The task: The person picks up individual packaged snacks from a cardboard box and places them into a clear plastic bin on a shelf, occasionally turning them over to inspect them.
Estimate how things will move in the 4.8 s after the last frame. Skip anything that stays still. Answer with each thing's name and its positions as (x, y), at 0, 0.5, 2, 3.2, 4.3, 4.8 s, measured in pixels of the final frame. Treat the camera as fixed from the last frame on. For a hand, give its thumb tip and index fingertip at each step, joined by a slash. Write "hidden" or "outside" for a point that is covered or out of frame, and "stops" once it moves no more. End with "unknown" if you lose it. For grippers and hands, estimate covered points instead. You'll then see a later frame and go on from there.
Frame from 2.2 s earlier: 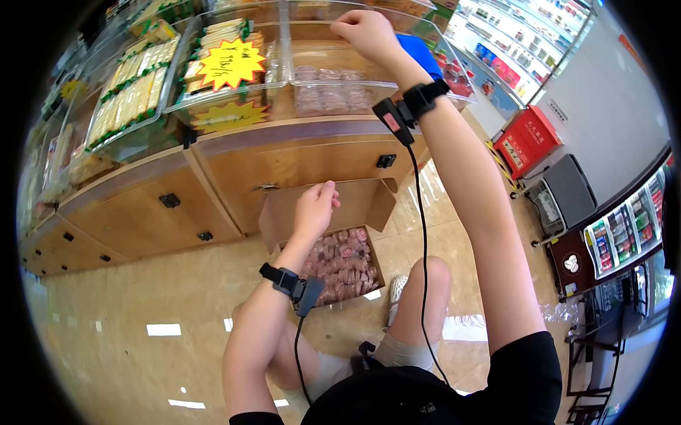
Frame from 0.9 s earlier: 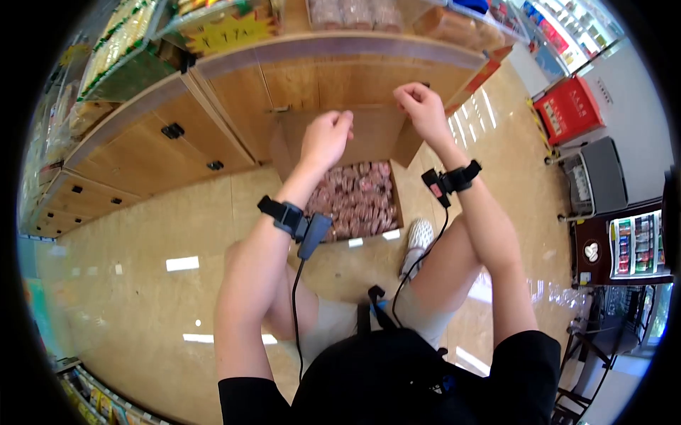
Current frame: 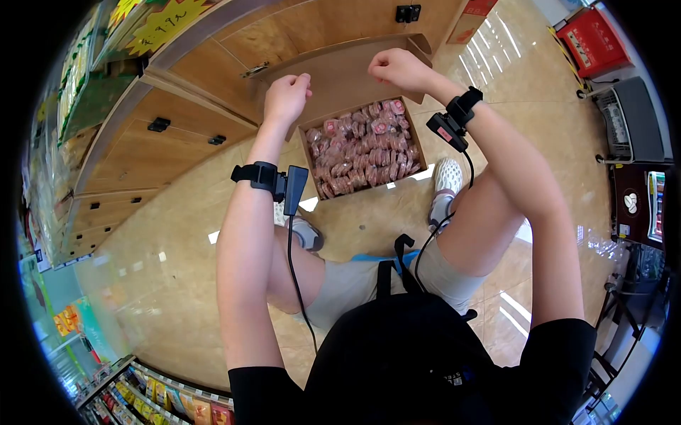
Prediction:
small wrapped pink snack: hidden hidden (342, 139) (368, 54) (359, 45) (364, 44)
left hand: (307, 75)/(307, 89) (329, 116)/(320, 127) (343, 131)/(343, 134) (327, 55)/(358, 59) (313, 36)/(353, 39) (259, 16)/(291, 15)
right hand: (373, 71)/(374, 75) (380, 77)/(380, 78) (406, 85)/(408, 87) (381, 63)/(370, 50) (377, 53)/(369, 39) (379, 48)/(375, 37)

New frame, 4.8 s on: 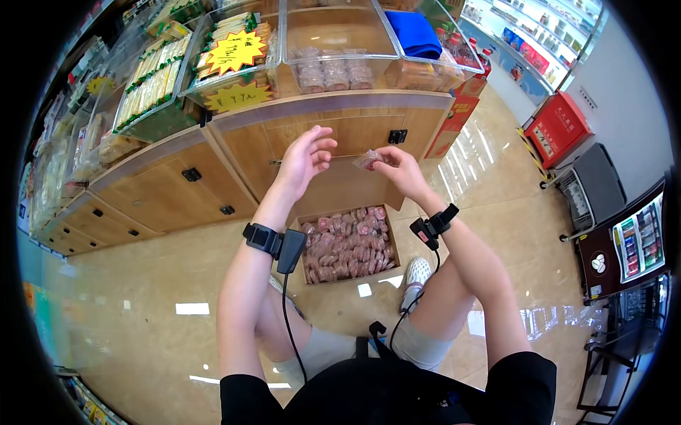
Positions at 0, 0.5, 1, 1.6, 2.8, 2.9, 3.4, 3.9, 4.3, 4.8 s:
small wrapped pink snack: (367, 160) (356, 129) (344, 69) (312, 3) (331, 42) (332, 45) (332, 53) stops
left hand: (315, 129)/(329, 132) (290, 129)/(300, 133) (295, 127)/(305, 133) (286, 134)/(295, 141) (309, 130)/(315, 139) (310, 129)/(316, 138) (313, 130)/(319, 138) (316, 133)/(322, 143) (317, 139)/(323, 149) (308, 143)/(314, 152)
right hand: (376, 165)/(375, 157) (361, 131)/(360, 120) (347, 69)/(344, 59) outside (333, 39)/(331, 37) (334, 44)/(331, 41) (334, 49)/(328, 46) (331, 51)/(326, 48) (329, 48)/(324, 44) (327, 35)/(326, 34)

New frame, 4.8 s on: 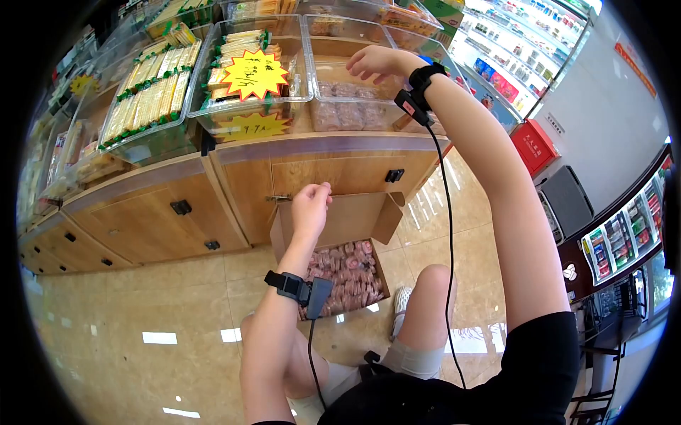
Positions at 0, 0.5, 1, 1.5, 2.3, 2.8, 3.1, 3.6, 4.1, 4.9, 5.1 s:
left hand: (327, 185)/(331, 194) (327, 183)/(329, 192) (318, 179)/(320, 189) (318, 187)/(319, 195) (318, 195)/(321, 201) (319, 205)/(320, 211) (317, 227)/(318, 233) (313, 249)/(312, 254) (308, 261)/(309, 266) (316, 255)/(315, 258) (317, 254)/(318, 258)
right hand: (354, 73)/(348, 70) (389, 53)/(381, 51) (435, 88)/(426, 89) (416, 164)/(410, 166) (378, 215)/(380, 222) (375, 219)/(376, 224) (373, 224)/(374, 229) (368, 228)/(369, 232) stops

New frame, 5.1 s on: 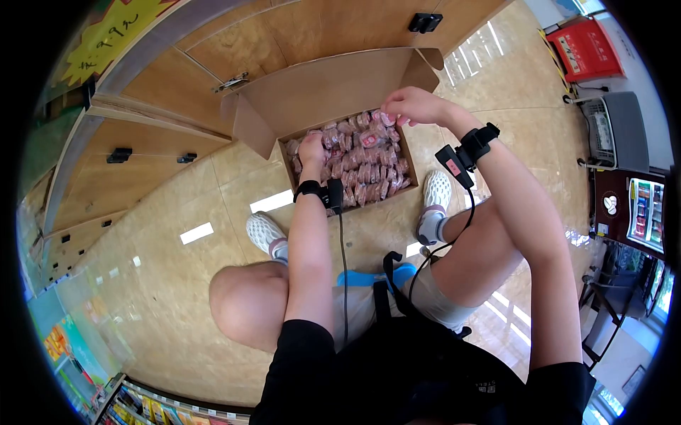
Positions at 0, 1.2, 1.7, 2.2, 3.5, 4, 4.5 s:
small wrapped pink snack: (315, 134) (376, 104) (377, 99) (382, 113) (348, 94) (353, 84) hidden
left hand: (319, 133)/(322, 136) (372, 110)/(373, 107) (378, 120)/(379, 110) (369, 130)/(351, 109) (332, 98)/(328, 83) (272, 109)/(277, 85) (204, 112)/(226, 79)
right hand: (385, 109)/(386, 115) (405, 109)/(409, 114) (394, 103)/(390, 112) (393, 112)/(390, 109) (375, 96)/(364, 85) (390, 89)/(379, 67) unknown

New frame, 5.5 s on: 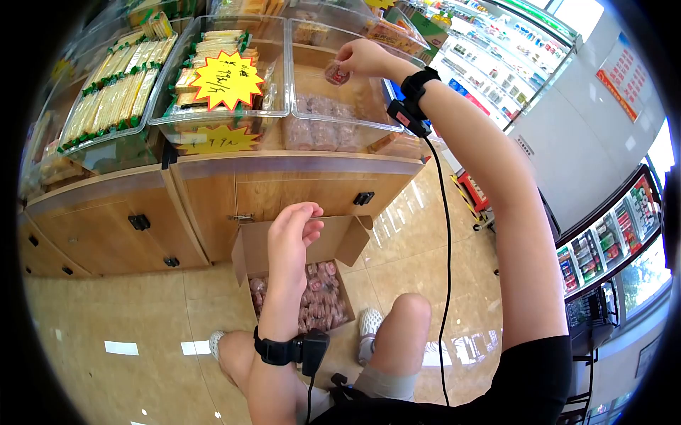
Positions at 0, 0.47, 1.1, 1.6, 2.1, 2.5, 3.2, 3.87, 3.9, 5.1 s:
small wrapped pink snack: (336, 73) (339, 89) (341, 105) (342, 105) (343, 108) (343, 108) (343, 108) (343, 108) (343, 108) hidden
left hand: (307, 208)/(316, 206) (310, 202)/(319, 201) (314, 200)/(321, 198) (310, 201)/(318, 198) (313, 203)/(321, 201) (313, 206)/(322, 204) (310, 208)/(317, 206) (309, 216)/(315, 216) (310, 216)/(316, 216) (314, 228)/(316, 228)
right hand: (339, 69)/(340, 63) (342, 84)/(339, 78) (348, 97)/(339, 94) (349, 98)/(336, 101) (350, 97)/(336, 95) (349, 101)/(339, 102) (350, 95)/(350, 93) (375, 80)/(375, 87) (378, 82)/(377, 89) (360, 225)/(365, 234)

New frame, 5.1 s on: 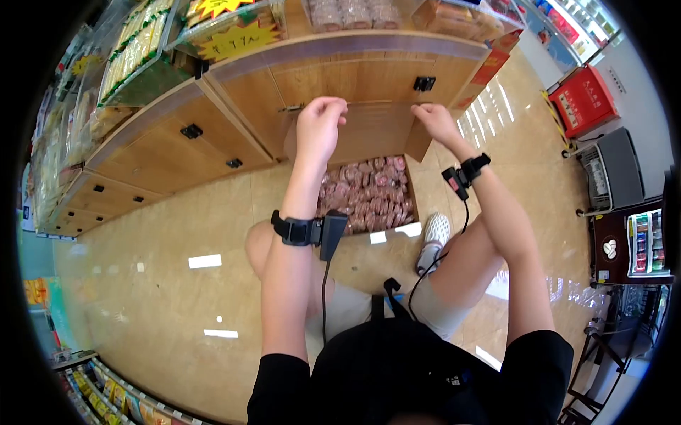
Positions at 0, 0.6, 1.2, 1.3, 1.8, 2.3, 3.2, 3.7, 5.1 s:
small wrapped pink snack: hidden hidden hidden hidden hidden (340, 187) (347, 171) (332, 165) (367, 120)
left hand: (341, 102)/(346, 103) (351, 120)/(353, 122) (359, 153)/(357, 159) (354, 158)/(351, 164) (339, 184)/(336, 190) (339, 180)/(337, 180) (355, 171)/(348, 173) (342, 168)/(328, 162) (365, 135)/(357, 114)
right hand: (414, 108)/(422, 120) (411, 127)/(418, 132) (412, 133)/(419, 140) (413, 135)/(420, 141) (414, 137)/(420, 144) (415, 143)/(421, 150) (415, 145)/(418, 152) (404, 143)/(411, 149) (375, 116)/(366, 119)

